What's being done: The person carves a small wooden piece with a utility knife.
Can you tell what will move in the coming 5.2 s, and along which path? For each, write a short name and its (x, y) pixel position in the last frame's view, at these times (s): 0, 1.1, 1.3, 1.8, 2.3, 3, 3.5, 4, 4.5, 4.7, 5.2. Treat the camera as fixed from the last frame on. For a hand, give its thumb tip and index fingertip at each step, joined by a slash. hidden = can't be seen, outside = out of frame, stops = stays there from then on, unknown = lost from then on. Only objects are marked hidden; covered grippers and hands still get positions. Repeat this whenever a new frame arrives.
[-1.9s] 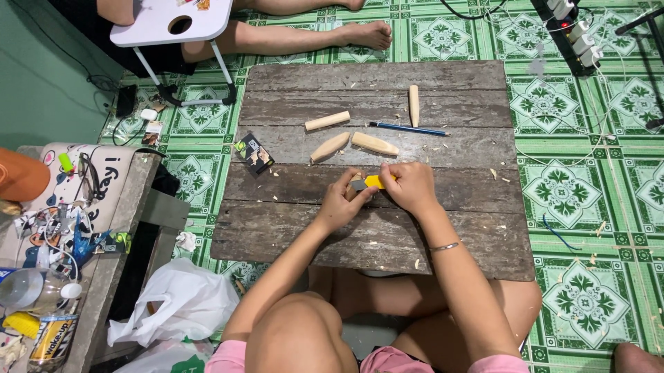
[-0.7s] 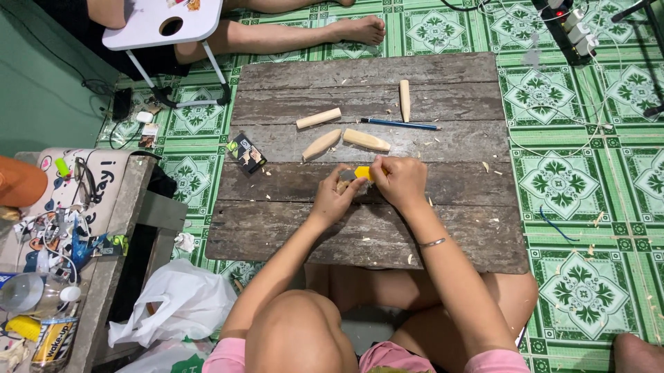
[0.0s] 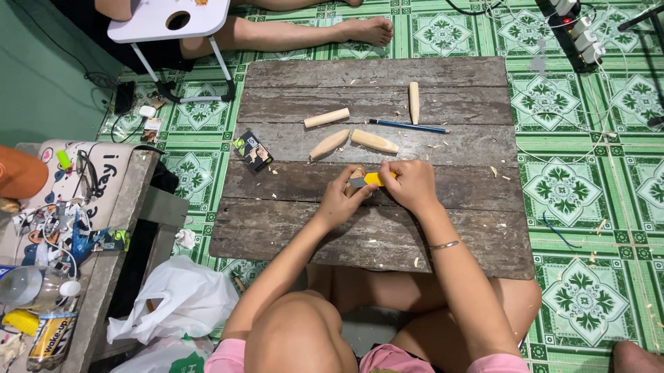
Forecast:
left hand: (373, 186)/(366, 178) (374, 184)/(368, 180) (371, 182)/(365, 178) (374, 185)/(366, 176) (369, 179)/(363, 176) (373, 184)/(365, 179) (373, 187)/(366, 178) (372, 187)/(364, 180) (370, 183)/(361, 187) (374, 187)/(362, 188) (372, 187)/(359, 194)

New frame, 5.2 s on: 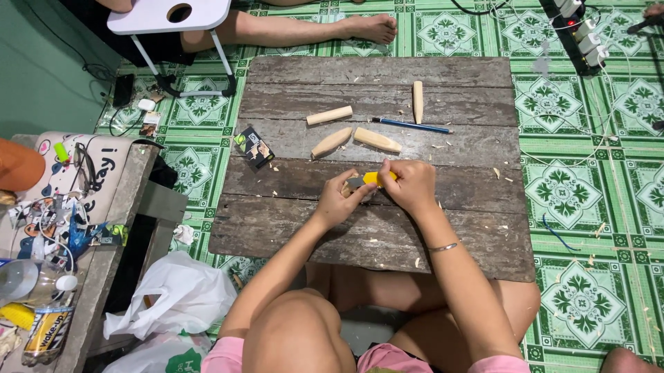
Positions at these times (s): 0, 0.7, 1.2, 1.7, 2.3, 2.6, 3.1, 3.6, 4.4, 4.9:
left hand: (374, 186)/(360, 193) (374, 187)/(360, 178) (374, 189)/(364, 185) (374, 187)/(364, 184) (376, 189)/(364, 183) (377, 189)/(364, 181) (376, 189)/(362, 181) (374, 188)/(361, 186) stops

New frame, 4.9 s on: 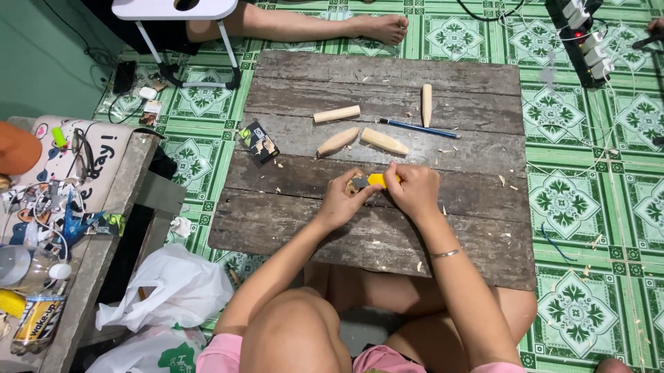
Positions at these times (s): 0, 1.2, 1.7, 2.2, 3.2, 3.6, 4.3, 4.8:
yellow utility knife: (380, 180) (400, 169) (381, 182) (382, 177) (379, 181) stops
left hand: (380, 190)/(366, 191) (377, 188)/(360, 145) (370, 193)/(372, 164) (383, 186)/(374, 172) (379, 191)/(368, 169) (380, 190)/(367, 169) (383, 194)/(372, 164) (381, 196)/(370, 173)
right hand: (389, 166)/(398, 189) (408, 157)/(408, 177) (389, 167)/(397, 186) (394, 164)/(400, 185) (392, 168)/(396, 190) stops

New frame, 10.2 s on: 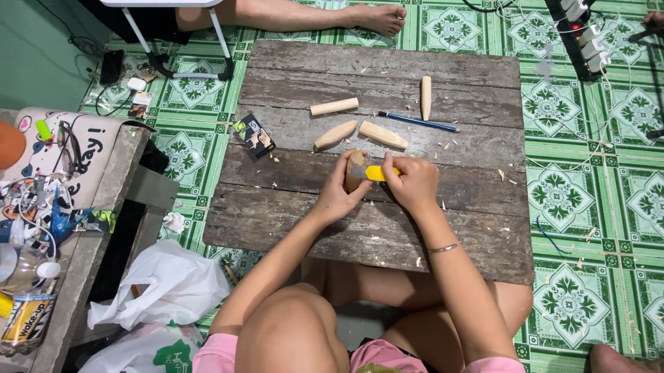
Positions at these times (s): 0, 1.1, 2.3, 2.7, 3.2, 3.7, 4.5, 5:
yellow utility knife: (378, 173) (377, 175) (376, 169) (394, 163) (378, 177) (414, 147) (415, 140) (408, 140)
small carved wooden piece: (356, 169) (356, 167) (353, 169) (344, 169) (253, 168) (323, 241) hidden hidden
left hand: (370, 184)/(363, 156) (378, 186)/(360, 152) (375, 179)/(361, 160) (367, 170)/(343, 135) (294, 172)/(285, 168) (345, 253)/(339, 241) unknown
right hand: (386, 156)/(393, 177) (383, 157)/(393, 180) (392, 155)/(394, 181) (403, 145)/(405, 131) (387, 160)/(381, 182) (405, 141)/(408, 161) (405, 134)/(410, 149) (399, 139)/(405, 149)

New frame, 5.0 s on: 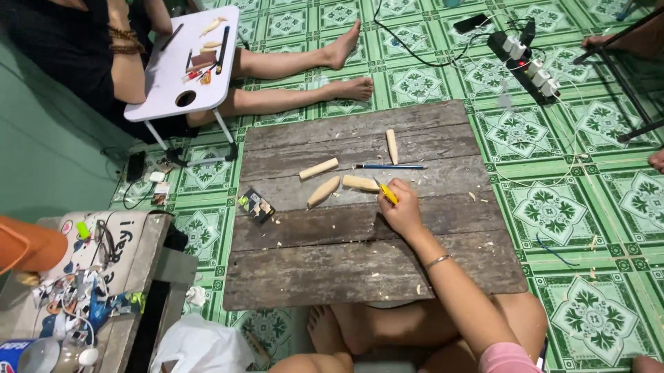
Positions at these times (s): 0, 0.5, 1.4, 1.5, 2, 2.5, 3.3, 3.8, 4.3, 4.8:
yellow utility knife: (388, 194) (357, 193) (344, 241) stops
small carved wooden piece: hidden (317, 218) (324, 244) stops
right hand: (380, 193)/(387, 202) (355, 196)/(354, 193) (345, 251)/(342, 236) (345, 253)/(343, 237) (344, 248)/(337, 235) stops

